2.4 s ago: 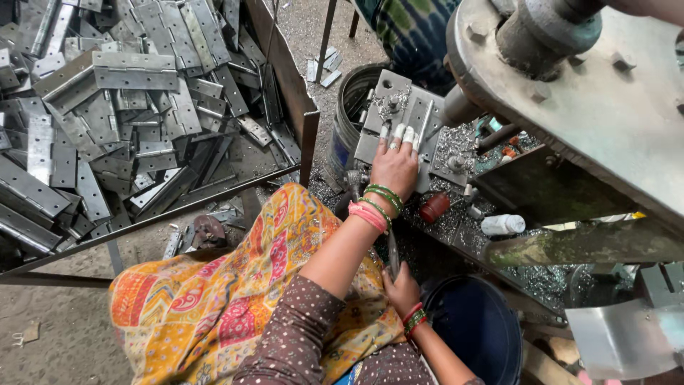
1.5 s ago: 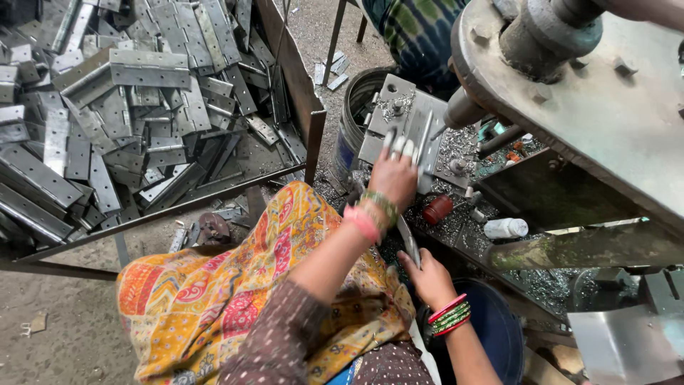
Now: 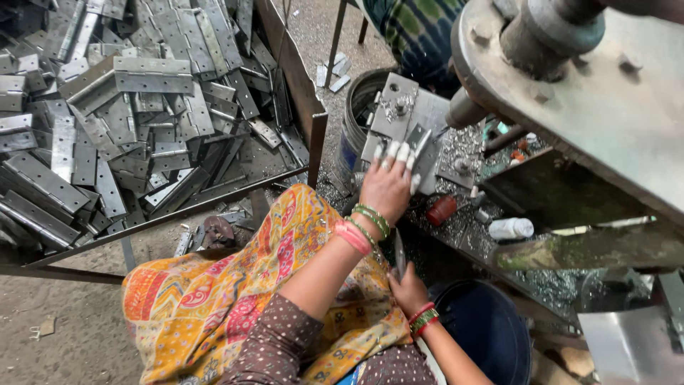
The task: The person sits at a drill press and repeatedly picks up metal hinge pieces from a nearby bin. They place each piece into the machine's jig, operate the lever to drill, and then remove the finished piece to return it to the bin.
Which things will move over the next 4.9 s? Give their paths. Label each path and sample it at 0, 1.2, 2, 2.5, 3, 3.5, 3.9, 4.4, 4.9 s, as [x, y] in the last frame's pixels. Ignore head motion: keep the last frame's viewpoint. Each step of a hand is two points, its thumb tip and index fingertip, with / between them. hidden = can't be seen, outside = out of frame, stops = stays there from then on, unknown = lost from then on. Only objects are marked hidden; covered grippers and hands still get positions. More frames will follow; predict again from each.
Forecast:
metal drill feed lever: [400, 255] [414, 239] [428, 243] [434, 241] stops
steel butt hinge: [419, 150] [427, 113] [442, 111] stops
folded steel hinge: [174, 191] [174, 191] [174, 191] [188, 186] [209, 184] [226, 191] [231, 195] [225, 196] [225, 196]
steel butt hinge: [153, 76] [153, 76] [153, 76] [153, 76] [153, 76] [153, 76] [153, 76] [153, 76] [195, 117]
left hand: [411, 179]/[407, 163] [416, 147]/[415, 141] [231, 172]/[227, 168] [206, 183]/[202, 177] [217, 190]/[216, 184] [229, 195]/[229, 190] [234, 198]/[234, 185] [214, 168]/[205, 145] [209, 128]/[206, 114]
right hand: [390, 271]/[404, 268] [405, 262]/[420, 264] [415, 259]/[424, 265] [421, 259]/[431, 263] stops

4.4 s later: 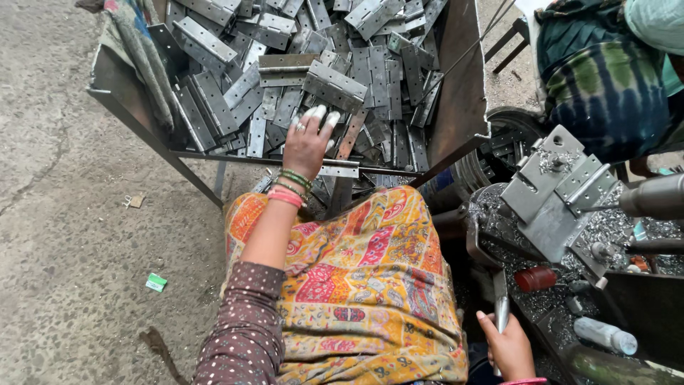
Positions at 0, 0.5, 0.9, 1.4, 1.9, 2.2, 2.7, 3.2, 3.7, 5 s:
metal drill feed lever: [501, 305] [500, 303] [493, 304] [494, 302] [487, 300] [471, 301] [483, 303] [500, 314] [515, 317] [482, 301]
steel butt hinge: [336, 87] [335, 89] [360, 97] [536, 192] [548, 219] [553, 221] [575, 217] [555, 233] stops
left hand: [329, 140]/[333, 116] [338, 102]/[341, 88] [351, 104]/[355, 90] [538, 218]/[533, 180] [536, 241]/[535, 216] [535, 244]/[535, 220] [542, 242]/[546, 228] [366, 262]/[358, 266] [364, 273]/[355, 266] [522, 244]/[530, 210]
right hand: [480, 313]/[485, 322] [480, 312]/[485, 320] [477, 312]/[487, 324] [476, 310]/[491, 316] [471, 310]/[486, 316] [450, 312]/[467, 315] [463, 309]/[473, 315] [475, 320]/[485, 332] [492, 326]/[499, 336] [466, 311]/[476, 319]

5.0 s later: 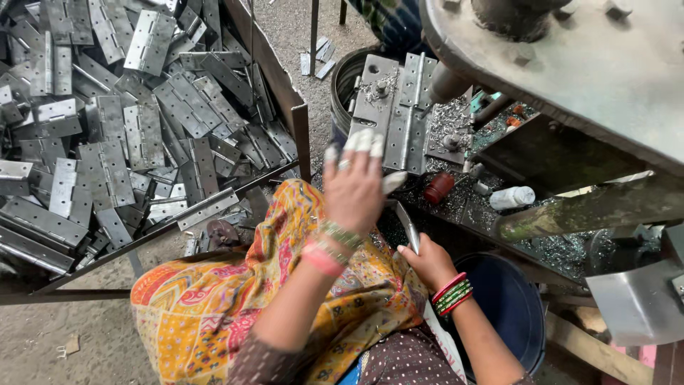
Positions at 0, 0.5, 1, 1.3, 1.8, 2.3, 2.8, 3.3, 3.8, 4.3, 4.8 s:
metal drill feed lever: [410, 231] [402, 238] [404, 239] [424, 234] [420, 230] [404, 235] [398, 234] [392, 241] [418, 224] [422, 216] [413, 225]
steel butt hinge: [407, 139] [411, 136] [409, 120] [416, 123] [411, 108] [410, 98] [409, 95] [405, 93] [408, 166] [402, 136] [398, 143]
left hand: [386, 173]/[375, 142] [401, 165]/[396, 146] [405, 150]/[400, 136] [411, 155]/[408, 151] [411, 149]/[408, 144] [403, 133]/[401, 129] [401, 130]/[399, 129] [396, 130]/[393, 122] [383, 194]/[387, 178] [376, 162]/[388, 140] [391, 188]/[386, 171]
right hand: [401, 248]/[415, 249] [394, 253]/[408, 253] [399, 257]/[414, 252] [416, 255]/[432, 254] [413, 250]/[428, 249] [398, 251]/[413, 248] [390, 252]/[404, 250] [383, 258]/[397, 254] [421, 234]/[430, 227] [422, 230]/[430, 224] [427, 235]/[432, 228]

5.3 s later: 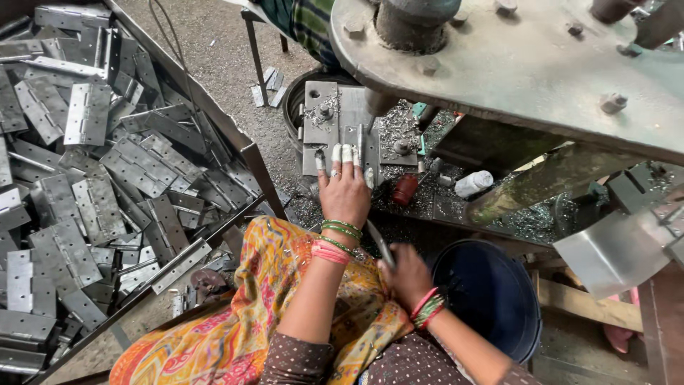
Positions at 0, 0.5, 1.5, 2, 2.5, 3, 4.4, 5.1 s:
metal drill feed lever: [382, 246] [385, 245] [385, 247] [398, 226] [399, 221] [397, 230] [396, 233] [391, 230]
steel butt hinge: [360, 153] [354, 143] [348, 121] [351, 115] [341, 122] [344, 117] [339, 106] [339, 106]
steel hinge with coppery sheen: [169, 224] [169, 224] [169, 224] [169, 224] [169, 224] [169, 224] [178, 223] [219, 182]
left hand: [358, 176]/[349, 156] [354, 178]/[350, 158] [350, 153]/[346, 145] [357, 142]/[352, 133] [357, 148]/[356, 147] [354, 147]/[351, 143] [184, 225]/[158, 215] [230, 200]/[210, 186]
right hand: [383, 260]/[394, 250] [387, 268]/[402, 260] [384, 270]/[401, 263] [395, 254]/[410, 251] [398, 247]/[412, 246] [395, 257]/[406, 253] [390, 255]/[403, 253] [386, 253]/[406, 248]

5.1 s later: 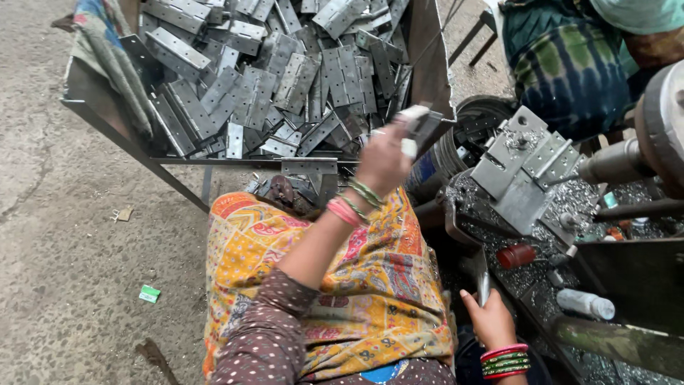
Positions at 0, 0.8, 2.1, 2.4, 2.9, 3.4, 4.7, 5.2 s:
metal drill feed lever: [483, 279] [464, 280] [468, 281] [467, 284] [475, 276] [453, 279] [451, 283] [489, 289]
steel hinge with coppery sheen: [420, 128] [533, 192] [527, 189] [533, 192] [526, 193] [529, 191] [559, 158] [536, 210]
left hand: [406, 148]/[404, 125] [518, 213]/[518, 193] [514, 212]/[512, 202] [522, 211]/[520, 198] [505, 211]/[502, 203] [503, 214]/[499, 210] [529, 182]/[525, 177] [517, 243]/[517, 227]
right hand: [464, 292]/[482, 304] [448, 290]/[460, 296] [456, 291]/[468, 297] [453, 291]/[461, 298] [461, 286]/[474, 293] [436, 290]/[449, 294] [437, 290]/[450, 295] [471, 291]/[477, 297]

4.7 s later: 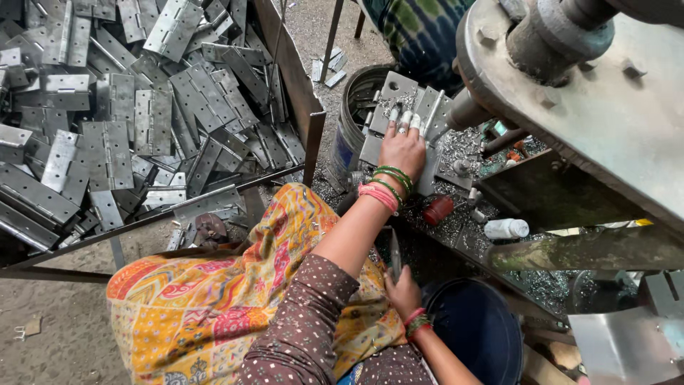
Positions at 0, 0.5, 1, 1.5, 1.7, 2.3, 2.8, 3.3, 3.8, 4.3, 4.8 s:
metal drill feed lever: [395, 257] [425, 251] [410, 244] [408, 246] [400, 257] [414, 246] [398, 256] [392, 260] [394, 259] [401, 250] [422, 247]
steel hinge with coppery sheen: [432, 114] [428, 171] [392, 147] [414, 157] [418, 156] [439, 127] [418, 139] [416, 144] [423, 128] [429, 107] [437, 116]
left hand: [418, 143]/[415, 139] [423, 208]/[419, 193] [442, 161]/[431, 153] [407, 187]/[402, 172] [412, 180]/[406, 166] [430, 155]/[423, 141] [413, 171]/[409, 162] [409, 170]/[406, 158] [415, 166]/[410, 154] [417, 149]/[415, 150] [221, 197]/[211, 177]
right hand: [386, 269]/[399, 268] [411, 260]/[419, 262] [398, 262]/[407, 266] [396, 265]/[406, 265] [389, 269]/[404, 267] [397, 258]/[407, 260] [386, 262]/[396, 263] [381, 268]/[394, 266] [382, 270]/[392, 267] [389, 263]/[404, 260] [409, 263]/[418, 266]

